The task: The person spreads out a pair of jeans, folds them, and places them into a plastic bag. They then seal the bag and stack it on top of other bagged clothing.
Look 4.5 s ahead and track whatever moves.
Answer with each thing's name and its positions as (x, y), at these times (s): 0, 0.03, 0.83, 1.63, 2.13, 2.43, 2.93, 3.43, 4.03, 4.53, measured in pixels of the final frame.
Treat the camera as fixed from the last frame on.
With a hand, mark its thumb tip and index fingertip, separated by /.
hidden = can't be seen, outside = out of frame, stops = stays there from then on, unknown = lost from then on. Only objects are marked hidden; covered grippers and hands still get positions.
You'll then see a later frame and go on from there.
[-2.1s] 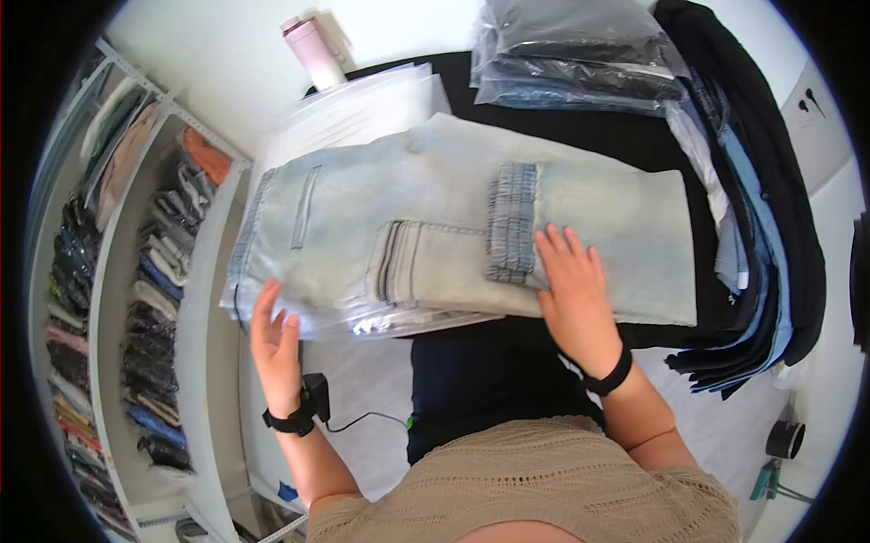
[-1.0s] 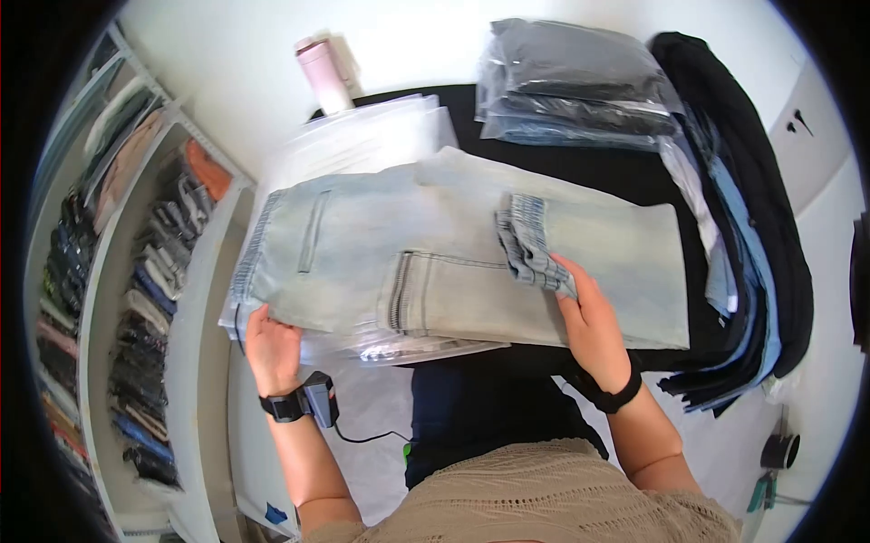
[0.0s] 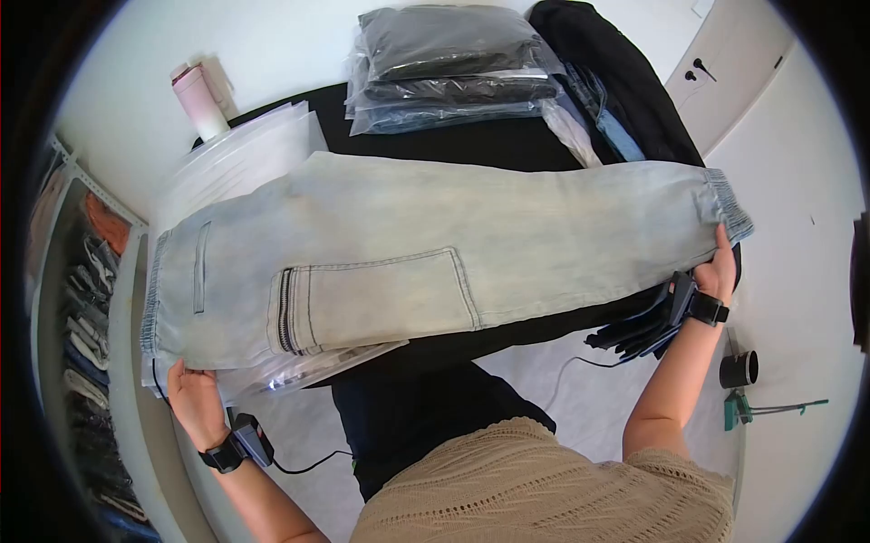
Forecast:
light-wash blue jeans: (428, 244) (428, 245) (339, 262) (325, 263) (333, 259) (418, 234) (476, 248) (453, 254) (474, 248) (464, 249)
left hand: (177, 360)/(182, 345) (177, 360)/(182, 345) (164, 336)/(177, 316) (171, 336)/(182, 314) (132, 284)/(149, 259) (321, 178)/(316, 160) (382, 369)/(384, 287) (369, 336)/(329, 279) (357, 341)/(400, 296) (338, 201)/(349, 178)
right hand: (720, 220)/(708, 211) (721, 217)/(709, 208) (449, 295)/(433, 246) (388, 304)/(374, 256) (389, 308)/(363, 266) (415, 390)/(391, 348) (593, 280)/(581, 271) (537, 234)/(523, 236) (573, 225)/(560, 226) (570, 248)/(572, 237)

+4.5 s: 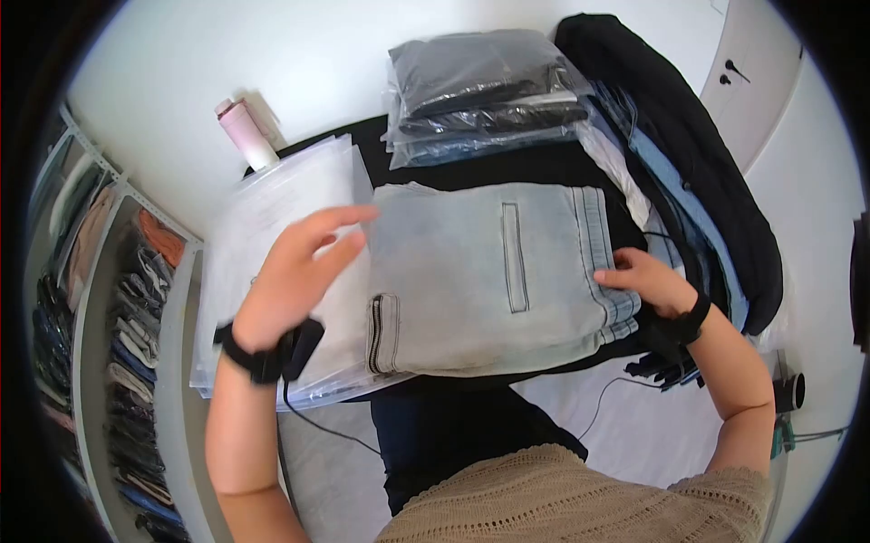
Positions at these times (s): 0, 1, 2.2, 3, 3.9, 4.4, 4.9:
light-wash blue jeans: (496, 278) (497, 276) (514, 260) (525, 299) (564, 276) (538, 279) (544, 275)
left hand: (361, 240)/(373, 218) (404, 201)/(412, 183) (527, 445)/(540, 414) (451, 201)/(424, 173) (473, 175)/(460, 186) (442, 328)/(439, 333) (485, 316)/(476, 282)
right hand: (598, 276)/(605, 264) (597, 293)/(608, 261) (647, 171)/(608, 125) (664, 270)/(656, 288) (666, 308)/(641, 292) (637, 262)/(626, 256) (546, 339)/(551, 292)

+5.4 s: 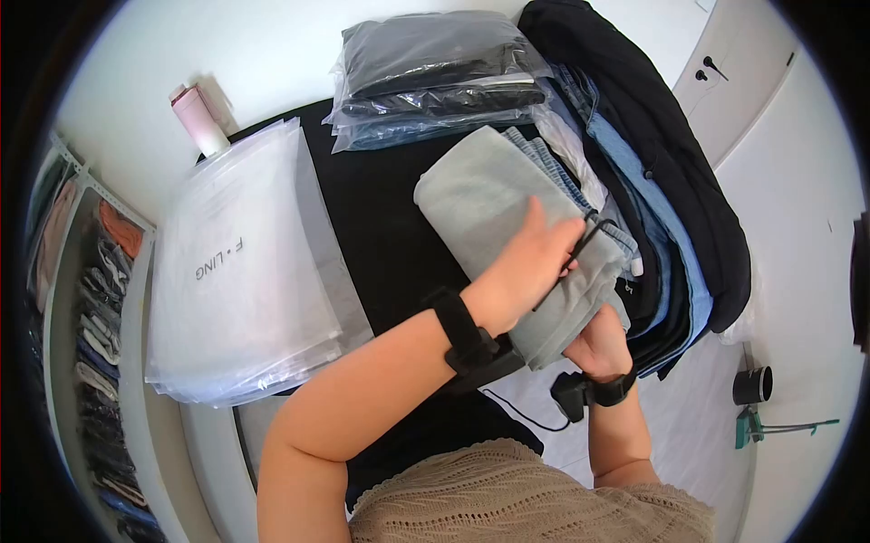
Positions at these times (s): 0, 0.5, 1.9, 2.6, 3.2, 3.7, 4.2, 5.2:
light-wash blue jeans: (517, 231) (511, 227) (529, 246) (535, 245) (498, 257) (387, 369) (348, 385) (386, 392)
frosted F·LING plastic bag: (234, 258) (234, 258) (210, 290) (208, 282) (216, 281) (204, 290) (202, 290) (186, 332)
left hand: (574, 221)/(559, 218) (562, 361)/(574, 301) (238, 382)/(230, 394) (252, 391)/(258, 359) (254, 375)/(258, 326) (231, 376)/(195, 302) (245, 395)/(238, 329) (269, 402)/(281, 345)
right hand: (587, 275)/(553, 260) (582, 235)/(582, 239) (559, 229)/(552, 239) (594, 258)/(580, 241) (574, 355)/(556, 281) (435, 410)/(428, 354) (423, 431)/(409, 366) (390, 408)/(386, 353)

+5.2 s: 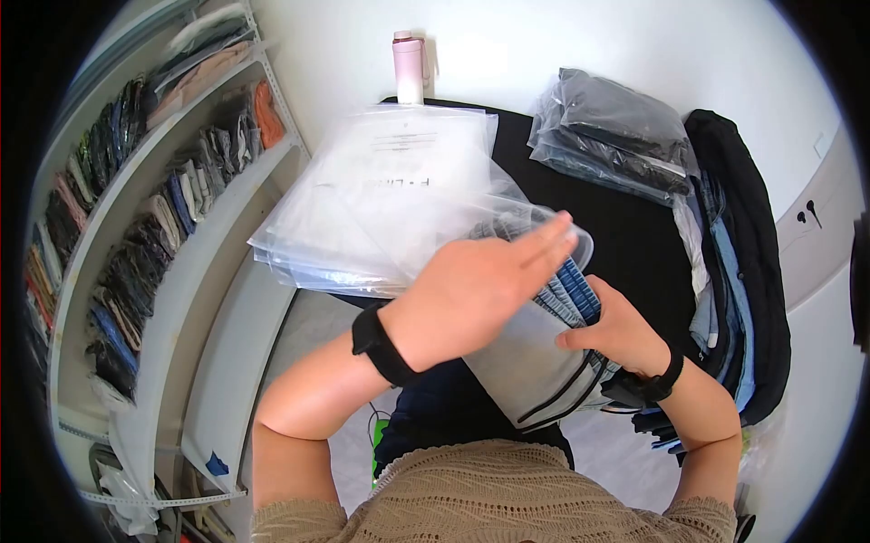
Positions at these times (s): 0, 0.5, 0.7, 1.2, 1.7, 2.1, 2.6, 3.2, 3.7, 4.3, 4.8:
light-wash blue jeans: (537, 339) (552, 269) (553, 322) (602, 335) (680, 276) stops
frosted F·LING plastic bag: (415, 204) (455, 194) (447, 196) (476, 186) (448, 213) (427, 214) (382, 190) (371, 205) (375, 204) (423, 126) (472, 101)
left hand: (503, 282)/(567, 240) (530, 328)/(583, 310) (492, 297)/(549, 275) (424, 269)/(467, 246) (410, 330)/(427, 297) (391, 339)/(411, 326) (314, 283)/(332, 271) (278, 272)/(288, 274) (269, 239)/(282, 240) (280, 282)/(286, 284) (266, 299)/(275, 283)
right hand: (562, 339)/(567, 303) (591, 319)/(591, 274) (590, 346)/(591, 303) (649, 393)/(660, 337) (710, 274)/(712, 268) (647, 314)/(657, 271) (496, 218)/(494, 189) (492, 209)/(492, 183) (395, 259)/(394, 237) (449, 119)/(450, 116) (524, 77)/(514, 74)

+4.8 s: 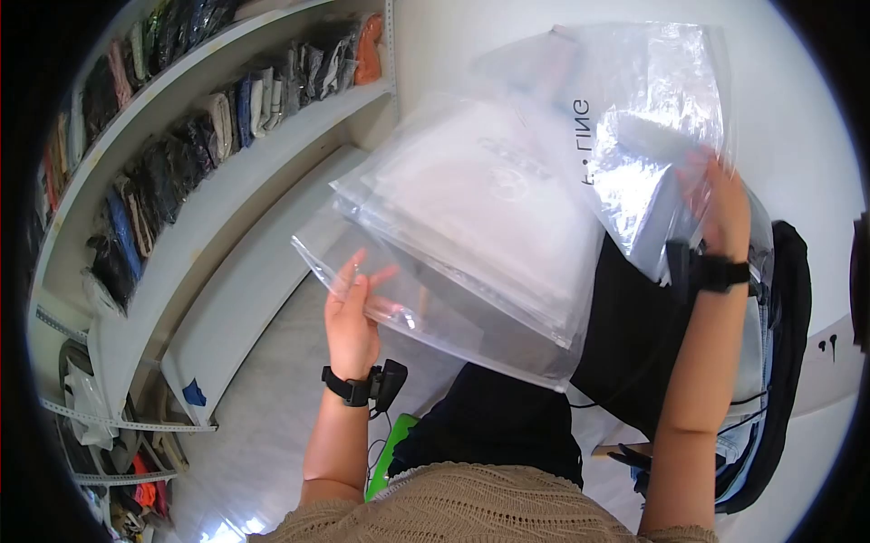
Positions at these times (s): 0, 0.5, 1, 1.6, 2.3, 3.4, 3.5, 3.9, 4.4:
light-wash blue jeans: (750, 367) (750, 367) (750, 367) (750, 367) (750, 367) (735, 376) stops
frosted F·LING plastic bag: (625, 136) (514, 156) (510, 190) (548, 194) stops
large clear zip bag: (442, 292) (338, 302) (226, 300) (367, 77) (587, 197) (614, 279) stops
left hand: (359, 276)/(370, 255) (200, 308)/(204, 281) (99, 384)/(93, 354) unknown
right hand: (712, 159)/(700, 148) (558, 197)/(537, 178) (473, 287)/(471, 248) (358, 344)/(332, 280) (683, 205)/(652, 197) (751, 377)/(767, 366) (750, 374)/(761, 369) (746, 384)/(752, 393) (748, 382)/(737, 391)

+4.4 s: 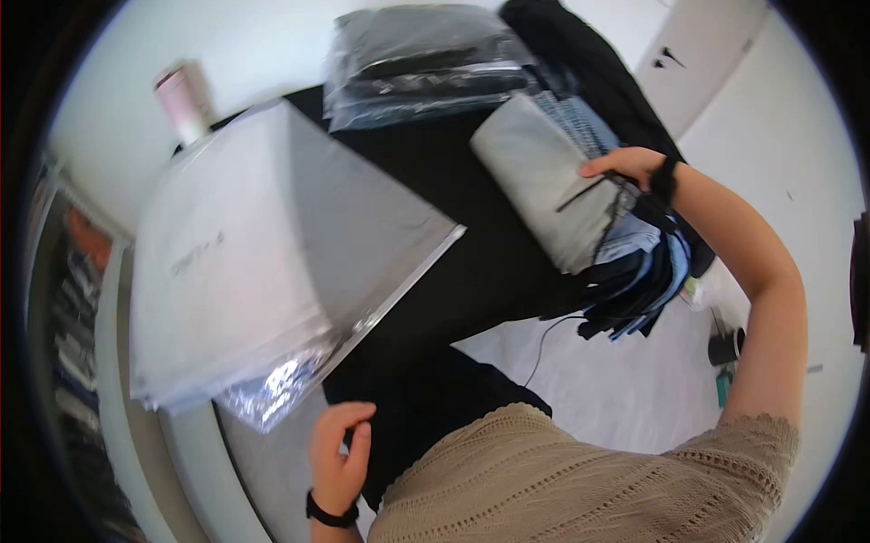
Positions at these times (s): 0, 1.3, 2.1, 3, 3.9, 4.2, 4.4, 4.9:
light-wash blue jeans: (557, 183) (416, 368) (406, 372) (394, 369) (393, 362) (382, 345) (380, 347) (287, 268)
large clear zip bag: (313, 244) (250, 254) (259, 277) (244, 268) (242, 270) (252, 277) (262, 270) (298, 240)
left hand: (365, 426)/(367, 414) (302, 382)/(295, 356) (258, 368)/(234, 252) (205, 347)/(228, 298) (205, 343)/(209, 248) (210, 345)/(240, 243) (256, 310)/(319, 213) (489, 392)/(565, 321)
right hand: (580, 173)/(582, 186) (508, 407)/(456, 348) (482, 419)/(422, 350) (465, 402)/(416, 343) (468, 402)/(433, 336) (452, 382)/(399, 328) (416, 367)/(373, 326) (300, 289)/(279, 241)

